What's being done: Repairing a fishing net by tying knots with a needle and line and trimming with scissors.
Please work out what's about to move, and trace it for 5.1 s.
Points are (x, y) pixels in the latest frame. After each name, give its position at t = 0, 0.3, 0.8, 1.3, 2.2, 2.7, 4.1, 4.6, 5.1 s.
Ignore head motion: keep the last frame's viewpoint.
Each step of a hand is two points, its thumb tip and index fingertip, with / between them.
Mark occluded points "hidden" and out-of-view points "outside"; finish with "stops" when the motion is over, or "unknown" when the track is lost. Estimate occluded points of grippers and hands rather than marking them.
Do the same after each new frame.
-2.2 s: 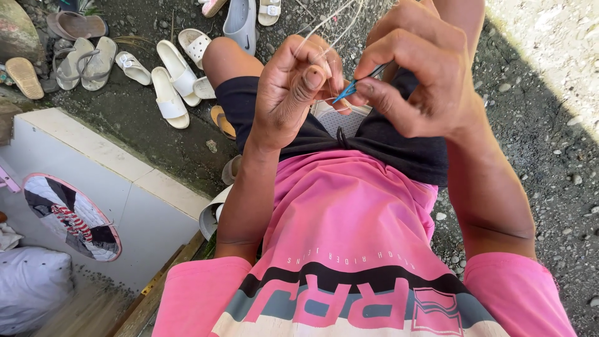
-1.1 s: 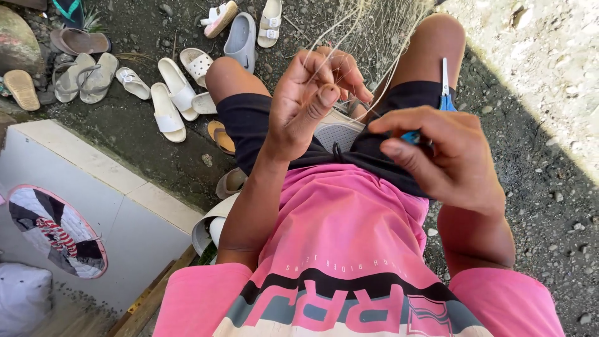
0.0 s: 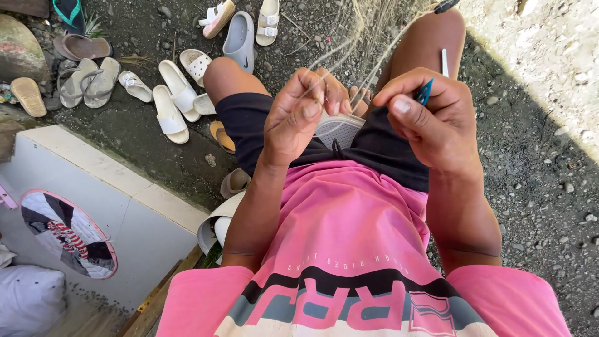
blue netting needle: (424, 93) (399, 111) (367, 91) (349, 106) (421, 45) (430, 42) (349, 102) (372, 60) (338, 106)
white fishing net: (365, 37) (355, 37) (355, 33) (363, 27) (353, 44) (354, 42) (367, 34) (360, 31) (357, 40)
left hand: (317, 108)/(317, 105) (313, 105)/(307, 94) (320, 91)/(310, 92) (321, 91)/(317, 88) (327, 104)/(317, 95) (325, 103)/(316, 93) (335, 99)/(324, 89) (335, 88)/(327, 78) (332, 85)/(323, 76)
right hand: (396, 99)/(380, 98) (373, 130)/(360, 117) (360, 89)/(360, 75) (342, 111)/(336, 93) (388, 58)/(377, 67) (395, 50)/(383, 60) (359, 101)/(360, 95) (309, 126)/(307, 136) (316, 147)/(310, 155)

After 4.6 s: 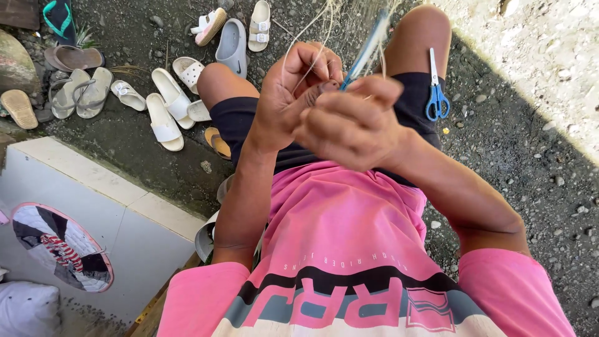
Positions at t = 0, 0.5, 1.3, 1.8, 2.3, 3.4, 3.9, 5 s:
blue netting needle: (363, 56) (332, 102) (373, 83) (380, 85) (408, 65) (414, 68) (427, 92) (421, 95)
white fishing net: (351, 28) (348, 37) (347, 47) (336, 45) (337, 58) (367, 40) (407, 42) (396, 51)
left hand: (329, 84)/(320, 75) (326, 81)/(316, 73) (334, 88)/(325, 82) (314, 77)/(303, 73) (322, 83)/(313, 81) (319, 76)/(308, 70) (359, 78)/(377, 42) (363, 87)/(333, 84)
right hand: (304, 122)/(303, 132) (312, 142)/(307, 151) (368, 62)/(364, 70) (362, 63)/(359, 70) (368, 30)/(377, 47) (374, 63)/(382, 61) (395, 85)/(400, 83) (388, 92)/(391, 91)

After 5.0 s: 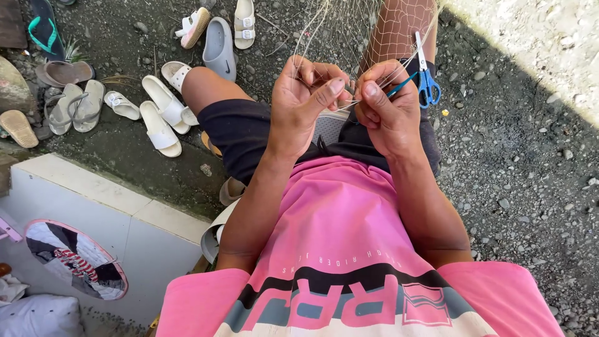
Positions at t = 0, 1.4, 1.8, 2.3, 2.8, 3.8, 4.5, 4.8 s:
blue netting needle: (401, 86) (349, 78) (323, 122) (361, 97) (343, 110) (357, 174) (399, 153) (342, 86)
white fishing net: (370, 42) (334, 40) (344, 41) (316, 40) (321, 35) (305, 55) (304, 48) (295, 44)
left hand: (338, 83)/(308, 83) (329, 105)/(311, 94) (326, 111)/(311, 103) (310, 113)/(289, 95) (315, 101)/(304, 93) (307, 104)/(296, 99) (323, 114)/(284, 94) (301, 82)/(280, 96)
right hand: (366, 86)/(370, 84) (346, 62)/(358, 64) (318, 156)/(310, 153) (353, 93)/(346, 85) (339, 120)/(338, 101) (353, 148)/(334, 138) (362, 168)/(339, 148) (349, 77)/(341, 65)

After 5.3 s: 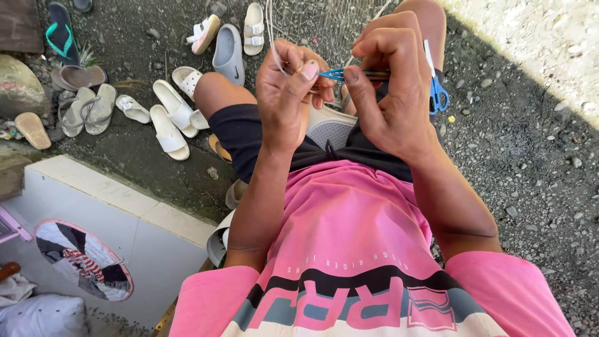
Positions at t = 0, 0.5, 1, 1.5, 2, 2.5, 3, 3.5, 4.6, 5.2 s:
blue netting needle: (351, 75) (352, 73) (316, 53) (365, 92) (342, 94) (364, 118) (454, 130) (377, 171) (462, 60) (430, 112)
white fishing net: (314, 28) (326, 11) outside (322, 15) (321, 25) (321, 29) (319, 43) (319, 53) (333, 48) (340, 51)
blue-handled scissors: (435, 86) (435, 86) (435, 86) (435, 86) (435, 86) (435, 86) (435, 86) (435, 86) (435, 86) (404, 125)
left hand: (314, 67)/(300, 74) (324, 72)/(307, 74) (303, 57)/(290, 65) (321, 70)/(304, 80) (324, 74)/(311, 82) (328, 78)/(313, 88) (327, 80)/(311, 91) (329, 89)/(312, 97) (337, 83)/(327, 84) (350, 95)/(335, 91)
right hand: (351, 66)/(364, 52) (336, 79)/(340, 47) (306, 47)/(294, 36) (374, 98)/(372, 78) (336, 101)/(354, 87) (368, 120)/(360, 102) (435, 131)/(429, 119) (356, 152)/(347, 141) (449, 51)/(441, 43) (388, 101)/(386, 101)

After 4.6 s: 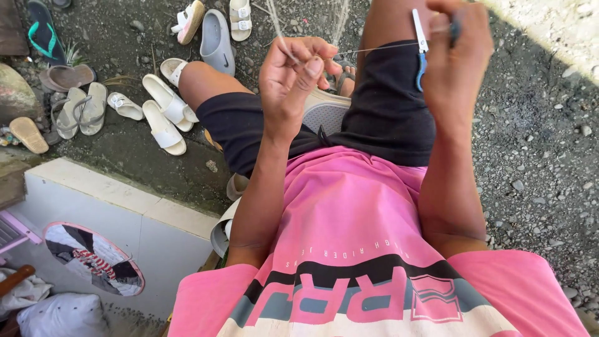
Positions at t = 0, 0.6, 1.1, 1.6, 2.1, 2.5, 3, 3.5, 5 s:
blue netting needle: (455, 28) (421, 88) (395, 98) (386, 101) (436, 46) (440, 37) (360, 36) (364, 63) (360, 63)
white fishing net: (311, 23) (319, 27) (316, 39) (315, 44) (234, 17) (260, 21) (280, 15) (306, 20) (309, 30)
blue-handled scissors: (422, 54) (392, 104) (357, 119) (355, 115) (419, 68) (418, 65) (417, 74) stops
left hand: (318, 62)/(309, 64) (334, 75)/(317, 72) (330, 89)/(312, 87) (329, 89)/(313, 87) (223, 47)/(219, 45) (233, 55)/(230, 55) (253, 64)/(247, 63) (263, 68)/(263, 67) (263, 70)/(261, 69)
right hand: (440, 19)/(432, 10) (375, 79)/(373, 80) (344, 95)/(341, 98) (345, 87)/(338, 89) (420, 40)/(421, 41) (417, 43)/(427, 31) (342, 43)/(318, 35) (330, 67)/(341, 68) (328, 69)/(338, 67)

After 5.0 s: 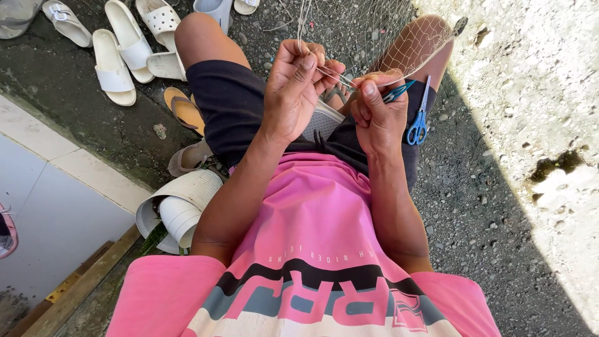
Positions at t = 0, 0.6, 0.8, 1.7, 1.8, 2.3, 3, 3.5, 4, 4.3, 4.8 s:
blue netting needle: (397, 92) (396, 92) (397, 91) (443, 99) (432, 103) (411, 92) (414, 84) (407, 86) (383, 97) (369, 108) (416, 102)
white fishing net: (370, 42) (368, 44) (369, 45) (353, 34) (350, 30) (350, 43) (344, 48) (348, 43) (350, 48) (349, 51) (350, 43)
blue-handled scissors: (420, 117) (420, 117) (420, 117) (436, 102) (415, 110) (382, 113) (387, 114) (388, 112) (367, 77) (361, 79) (388, 94)
left hand: (313, 61)/(308, 58) (312, 58)/(307, 56) (313, 58)/(307, 57) (321, 60)/(314, 58) (333, 62)/(312, 60) (344, 73)/(312, 71) (349, 76)/(313, 79) (346, 69)/(311, 80) (346, 75)/(312, 91) (344, 74)/(311, 88) (358, 62)/(310, 66)
right hand: (366, 85)/(375, 86) (366, 84)/(375, 85) (366, 84)/(376, 86) (435, 88)/(435, 88) (421, 86)/(418, 84) (368, 88)/(372, 92) (368, 86)/(367, 95) (366, 85)/(369, 88) (363, 75)/(372, 83) (368, 80)/(373, 91) (376, 87)/(382, 90)

